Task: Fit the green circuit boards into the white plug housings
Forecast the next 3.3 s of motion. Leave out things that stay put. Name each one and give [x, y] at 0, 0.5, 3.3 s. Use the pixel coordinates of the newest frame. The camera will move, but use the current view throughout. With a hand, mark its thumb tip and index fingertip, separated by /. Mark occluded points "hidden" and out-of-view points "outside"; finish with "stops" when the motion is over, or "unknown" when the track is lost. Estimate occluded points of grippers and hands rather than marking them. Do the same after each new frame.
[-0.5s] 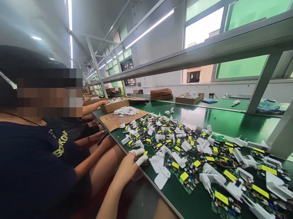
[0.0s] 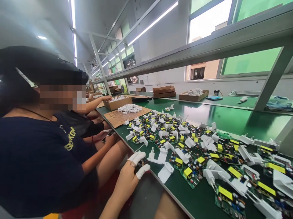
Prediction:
green circuit board with white plug: [141, 164] [175, 198] hidden
left hand: [145, 164]/[145, 154] [164, 183]/[175, 178] unknown

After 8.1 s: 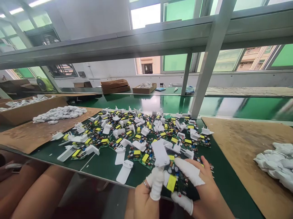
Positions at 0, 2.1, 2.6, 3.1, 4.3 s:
green circuit board with white plug: [176, 181] [174, 104] stops
right hand: [181, 184]/[178, 164] [277, 143]/[278, 143] [275, 134]/[277, 140] [209, 172]/[200, 157] [191, 173]/[181, 160]

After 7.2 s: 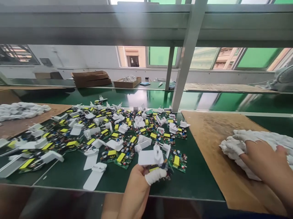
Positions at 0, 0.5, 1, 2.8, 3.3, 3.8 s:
green circuit board with white plug: [159, 171] [155, 167] [168, 177] [171, 177] [174, 188] [164, 173]
left hand: [166, 170]/[160, 151] [163, 162]/[155, 151] unknown

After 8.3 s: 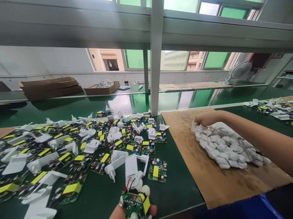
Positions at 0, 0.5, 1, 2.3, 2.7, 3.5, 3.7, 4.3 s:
bunch of small white pieces: [198, 129] [200, 124] [189, 141] [192, 158] [187, 165] [189, 171] [186, 175] [183, 171]
right hand: [198, 126]/[197, 131] [207, 116]/[200, 120] [195, 132]/[191, 134] [206, 150]/[196, 142] [191, 160]/[183, 156] [196, 146]/[189, 142] [200, 134]/[195, 129] [195, 143]/[192, 144]

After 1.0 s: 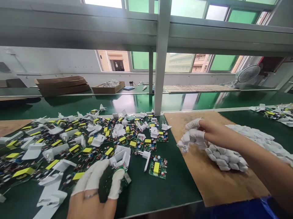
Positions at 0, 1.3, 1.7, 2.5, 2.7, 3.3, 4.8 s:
bunch of small white pieces: [189, 140] [192, 156] [186, 163] [187, 168] [184, 171] [182, 166] [178, 156]
right hand: [195, 132]/[192, 134] [206, 150]/[197, 142] [190, 158]/[183, 154] [195, 145]/[189, 141] [200, 134]/[196, 130] [195, 142]/[192, 143] [204, 137]/[197, 133]

